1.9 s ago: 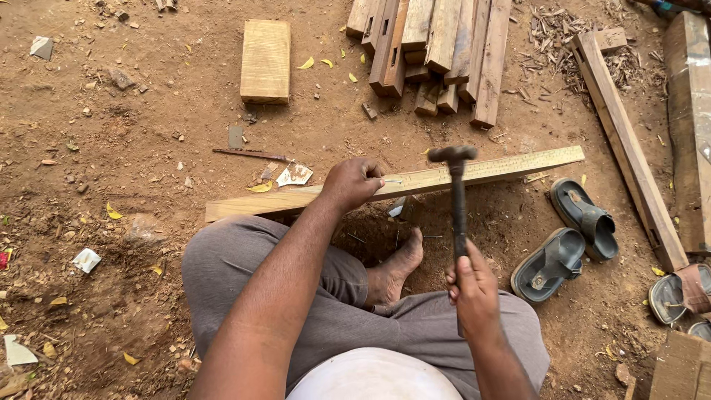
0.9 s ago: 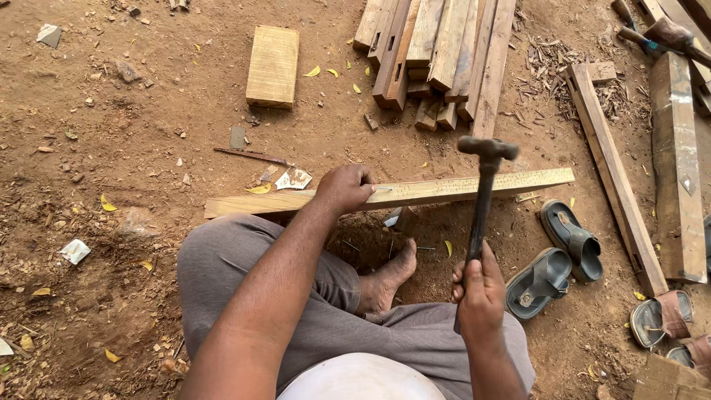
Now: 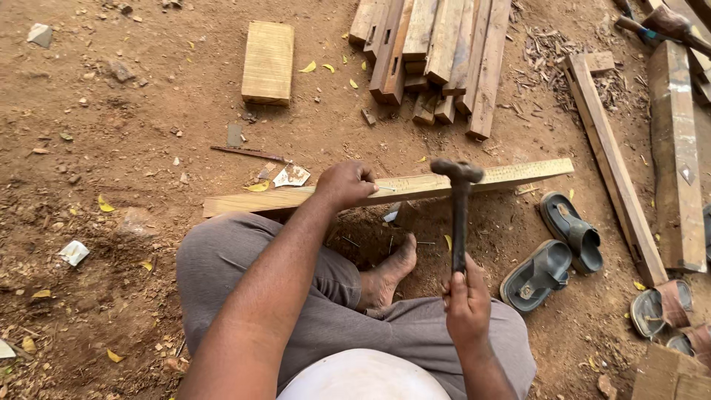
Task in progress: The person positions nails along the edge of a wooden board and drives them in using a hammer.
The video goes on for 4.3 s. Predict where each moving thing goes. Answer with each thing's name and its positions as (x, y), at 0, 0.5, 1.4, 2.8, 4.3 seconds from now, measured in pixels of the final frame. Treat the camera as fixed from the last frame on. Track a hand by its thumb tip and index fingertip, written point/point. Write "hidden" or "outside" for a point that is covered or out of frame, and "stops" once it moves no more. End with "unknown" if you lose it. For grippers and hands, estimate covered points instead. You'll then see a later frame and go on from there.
ball-peen hammer: (459, 220) (477, 223) (459, 202) (424, 215) (456, 189)
steel nail: (386, 188) (384, 187) (379, 179) (378, 184) (366, 172)
left hand: (374, 189)/(369, 187) (374, 189)/(368, 186) (371, 180)/(365, 180) (369, 186)/(361, 186) (358, 177)/(350, 175)
right hand: (453, 276)/(453, 253) (460, 274)/(464, 250) (450, 257)/(452, 232) (437, 266)/(439, 245) (455, 251)/(455, 227)

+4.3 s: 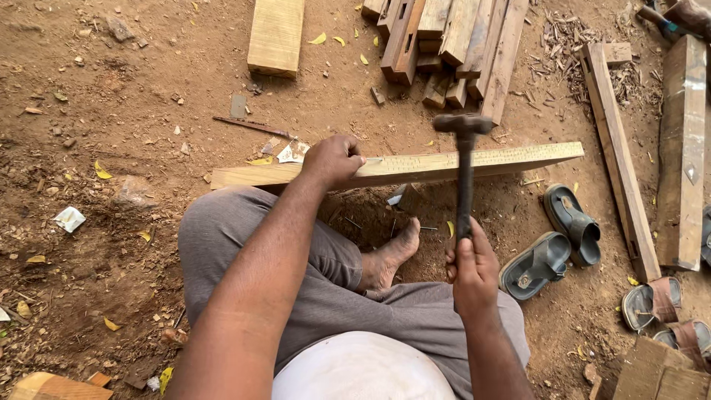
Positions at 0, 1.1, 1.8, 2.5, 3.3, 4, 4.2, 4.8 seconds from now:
ball-peen hammer: (464, 181) (418, 202) (446, 195) (443, 184) (431, 194) (453, 182) (418, 184) (433, 211)
steel nail: (372, 159) (377, 169) (373, 164) (366, 161) (364, 169) (363, 159) (361, 155) (355, 153)
left hand: (364, 163)/(356, 161) (367, 173)/(361, 171) (362, 168)/(357, 168) (357, 163)/(351, 161) (354, 170)/(348, 169) (353, 163)/(349, 162) (353, 158)/(348, 159) (346, 155)/(340, 153)
right hand: (459, 244)/(460, 219) (432, 251)/(433, 230) (436, 249)/(439, 225) (445, 239)/(446, 215) (437, 248)/(434, 226) (440, 244)/(449, 215) (429, 236)/(426, 215) (439, 256)/(435, 238)

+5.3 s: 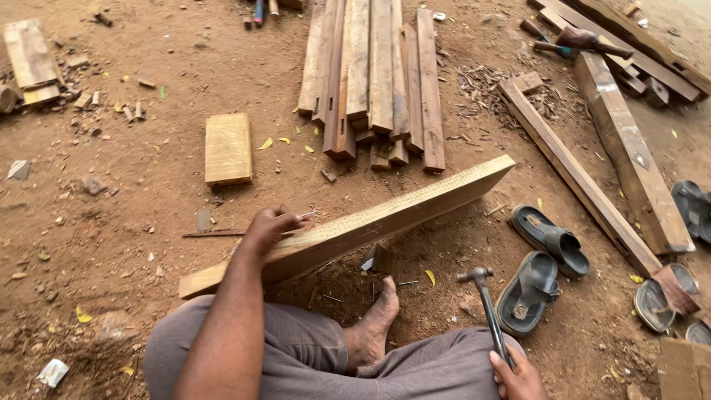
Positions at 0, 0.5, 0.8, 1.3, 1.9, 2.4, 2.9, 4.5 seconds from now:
ball-peen hammer: (490, 314) (479, 310) (482, 309) (477, 312) (474, 310) (470, 298) (466, 297) (459, 296)
long pale wooden board: (353, 234) (363, 234) (364, 231) (366, 239) (334, 248) (337, 242) (327, 243) (317, 233)
steel nail: (310, 214) (292, 228) hidden hidden hidden hidden (277, 218) (284, 214)
left hand: (300, 220)/(293, 220) (293, 216)/(295, 215) (301, 219)/(300, 223) (317, 272)/(305, 245) (251, 249)/(240, 245) (258, 244)/(262, 234) (275, 218)/(264, 222) (280, 215)/(268, 216)
right hand: (491, 347)/(495, 338) (490, 349)/(492, 340) (490, 345)/(489, 335) (479, 340)/(479, 336) (481, 343)/(480, 334) (480, 336)/(477, 332) (469, 324)/(470, 321) (454, 322)/(456, 317)

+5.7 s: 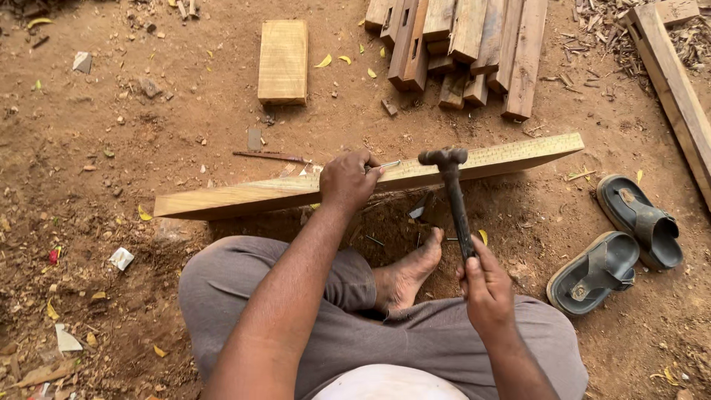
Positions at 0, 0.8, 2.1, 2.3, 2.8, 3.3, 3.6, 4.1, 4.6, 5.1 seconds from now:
ball-peen hammer: (457, 206) (457, 190) (438, 205) (450, 189) (443, 196) (408, 195) (429, 188) (419, 191) (420, 175) (426, 178)
long pale wooden board: (375, 181) (369, 179) (366, 184) (366, 178) (363, 182) (359, 180) (355, 179) stops
steel nail: (390, 164) (386, 172) (384, 175) (381, 174) (380, 167) (376, 165) (377, 165) (377, 172) (373, 163) (368, 160)
left hand: (380, 173)/(371, 173) (378, 175)/(372, 177) (376, 178)/(370, 174) (373, 177)/(369, 170) (370, 169)/(364, 170) (367, 170)/(359, 169) (368, 169)/(358, 167) (365, 174)/(360, 172) (364, 168)/(357, 168) (359, 163)/(352, 162)
right hand: (468, 263)/(467, 237) (466, 252)/(467, 224) (450, 255)/(456, 228) (465, 245)/(465, 220) (456, 245)/(458, 218) (434, 239)/(434, 215) (452, 243)/(457, 215) (451, 243)/(451, 219) (452, 235)/(452, 205) (454, 233)/(457, 203)

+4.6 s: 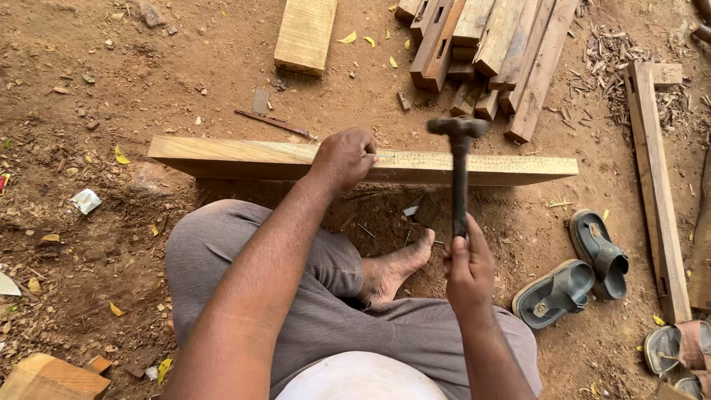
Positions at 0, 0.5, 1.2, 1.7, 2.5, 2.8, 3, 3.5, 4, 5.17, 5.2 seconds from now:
ball-peen hammer: (459, 180) (470, 184) (451, 209) (467, 309) (499, 281) (499, 281) (499, 281) (499, 281) (507, 327) outside outside
long pale wooden board: (367, 166) (368, 164) (373, 158) (370, 163) (391, 172) (433, 183) (466, 200) (493, 219) (492, 207) (485, 204) (484, 204)
steel nail: (386, 156) (380, 151) (363, 138) (316, 141) (227, 150) (272, 160) (320, 190) (335, 191) (345, 175) (415, 198) (415, 198)
left hand: (376, 158)/(369, 157) (370, 152)/(364, 150) (351, 144)/(347, 141) (305, 143)/(296, 139) (220, 158)/(209, 164) (260, 166)/(253, 163) (310, 193)/(301, 184) (326, 191)/(315, 181) (337, 178)/(329, 169) (405, 198)/(401, 195) (404, 198)/(401, 195)
right hand: (456, 241)/(461, 212) (462, 239)/(469, 211) (465, 261)/(465, 237) (456, 323)/(456, 325) (433, 180)/(421, 154) (472, 182)/(474, 179) (494, 200)/(493, 185) (455, 299)/(438, 307) (444, 267)/(440, 269) (471, 315)/(467, 295) (468, 311)/(466, 292)

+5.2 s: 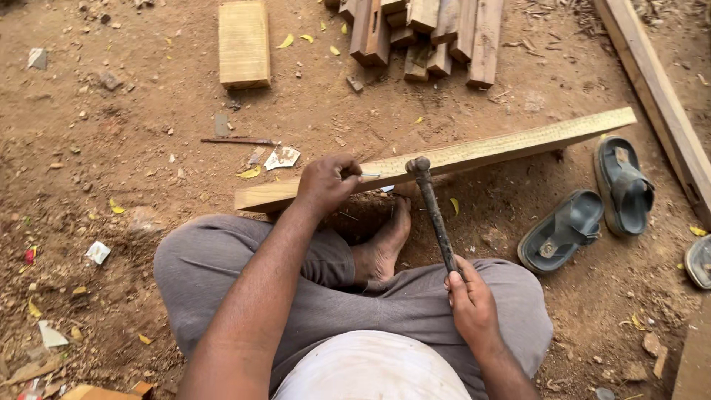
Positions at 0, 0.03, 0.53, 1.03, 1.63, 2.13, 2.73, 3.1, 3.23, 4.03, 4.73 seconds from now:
ball-peen hammer: (434, 217) (425, 217) (358, 211) (311, 214) (321, 221) (303, 227) (264, 234) (268, 240) (270, 243) (242, 234) (249, 231)
steel nail: (370, 176) (369, 175) (367, 178) (363, 172) (360, 168) (361, 171) (363, 172) (362, 174) (361, 171) (355, 164) (360, 168)
left hand: (359, 178)/(355, 176) (359, 178)/(355, 176) (356, 181)/(354, 178) (353, 175)/(349, 174) (350, 172)/(348, 170) stops
right hand: (453, 277)/(449, 259) (450, 275)/(447, 256) (444, 267)/(437, 251) (447, 267)/(441, 247) (434, 252)/(428, 234) (435, 255)/(429, 241) (456, 270)/(447, 249) (451, 267)/(445, 247) (446, 266)/(443, 243) (450, 258)/(441, 240) (441, 255)/(435, 235)

